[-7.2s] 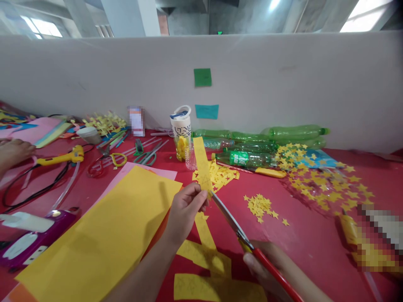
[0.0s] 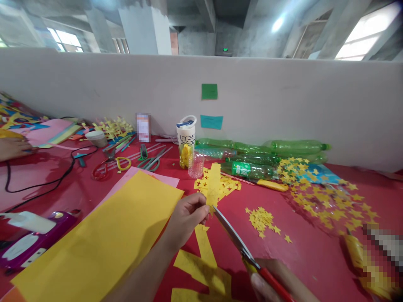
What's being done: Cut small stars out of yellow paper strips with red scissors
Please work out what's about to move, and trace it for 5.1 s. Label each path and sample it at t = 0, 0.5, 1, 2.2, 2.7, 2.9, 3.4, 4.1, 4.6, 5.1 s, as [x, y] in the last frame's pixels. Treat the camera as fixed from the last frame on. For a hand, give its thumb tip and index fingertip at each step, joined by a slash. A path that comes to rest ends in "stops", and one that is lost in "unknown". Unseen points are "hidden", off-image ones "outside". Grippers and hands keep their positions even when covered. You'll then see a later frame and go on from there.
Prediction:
red-handled scissors: hidden hidden [249, 258] [253, 263] [254, 265] [253, 265] [252, 263] [251, 260] stops
yellow paper strip with star outlines: [213, 185] [213, 187] [215, 191] [214, 194] [214, 197] [213, 197] [213, 196] [213, 199] [210, 194] [210, 193]
left hand: [209, 208]/[204, 214] [208, 207]/[203, 213] [213, 207]/[210, 218] [211, 209]/[207, 219] [211, 210]/[206, 219] [211, 210]/[207, 219] [211, 209]/[207, 219] [208, 207]/[207, 217] [214, 211]/[214, 220] [216, 210]/[216, 221]

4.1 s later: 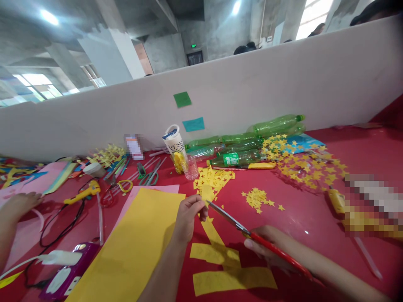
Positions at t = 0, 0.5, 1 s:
left hand: [204, 201]/[205, 210] [209, 203]/[210, 210] [211, 202]/[213, 211]
right hand: [243, 241]/[264, 253] [245, 239]/[263, 260] [242, 237]/[259, 261]

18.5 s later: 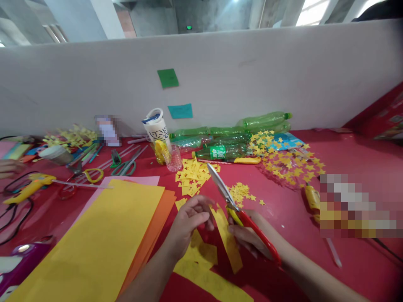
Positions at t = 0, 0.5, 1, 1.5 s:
red-handled scissors: [237, 211] [238, 213] [230, 227] [227, 228]
yellow paper strip with star outlines: [227, 237] [196, 226] [197, 215] [193, 213]
left hand: [210, 213]/[215, 206] [200, 202]/[197, 204] [190, 195]/[189, 198] [189, 195]/[190, 200]
right hand: [226, 226]/[233, 231] [229, 224]/[237, 236] [222, 244]/[237, 249] [220, 235]/[238, 251]

